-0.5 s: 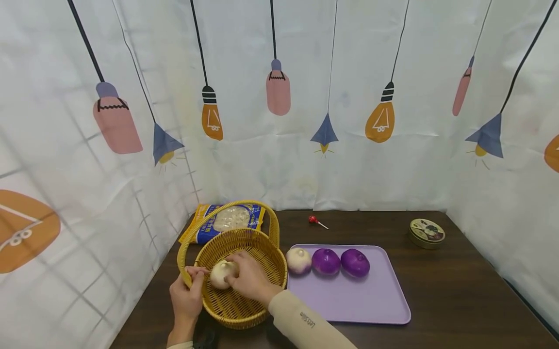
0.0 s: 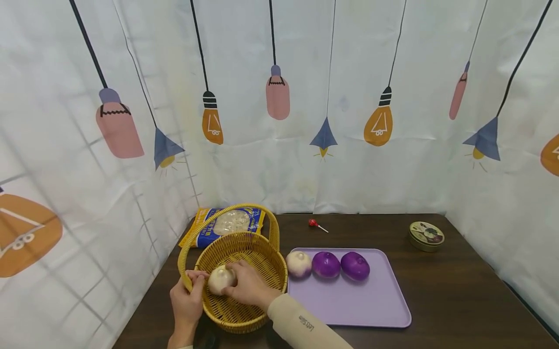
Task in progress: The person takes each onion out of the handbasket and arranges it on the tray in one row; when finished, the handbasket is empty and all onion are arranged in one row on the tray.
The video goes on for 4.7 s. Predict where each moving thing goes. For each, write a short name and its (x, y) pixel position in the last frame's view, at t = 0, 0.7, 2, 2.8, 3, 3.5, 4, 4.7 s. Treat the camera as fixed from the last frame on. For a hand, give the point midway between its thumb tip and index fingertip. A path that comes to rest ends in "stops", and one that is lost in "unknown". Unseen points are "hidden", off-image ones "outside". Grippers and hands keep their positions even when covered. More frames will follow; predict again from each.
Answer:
white onion: (221, 280) (219, 289) (224, 289) (240, 282) (249, 281) (262, 281) (284, 276) (314, 271)
right hand: (212, 282) (211, 291) (211, 294) (228, 284) (236, 281) (251, 281) (275, 276) (308, 272)

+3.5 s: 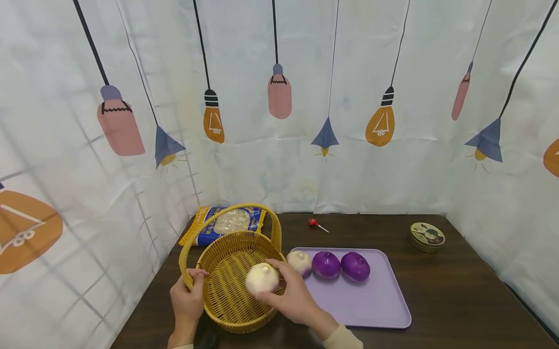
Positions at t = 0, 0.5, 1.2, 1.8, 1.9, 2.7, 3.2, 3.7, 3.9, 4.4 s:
white onion: (262, 280) (284, 275) (315, 271) (331, 267) (337, 265) (374, 257) (394, 260) (394, 266) (391, 266) (387, 266)
right hand: (251, 280) (275, 276) (308, 272) (326, 268) (331, 266) (370, 257) (390, 260) (391, 265) (389, 267) (385, 269)

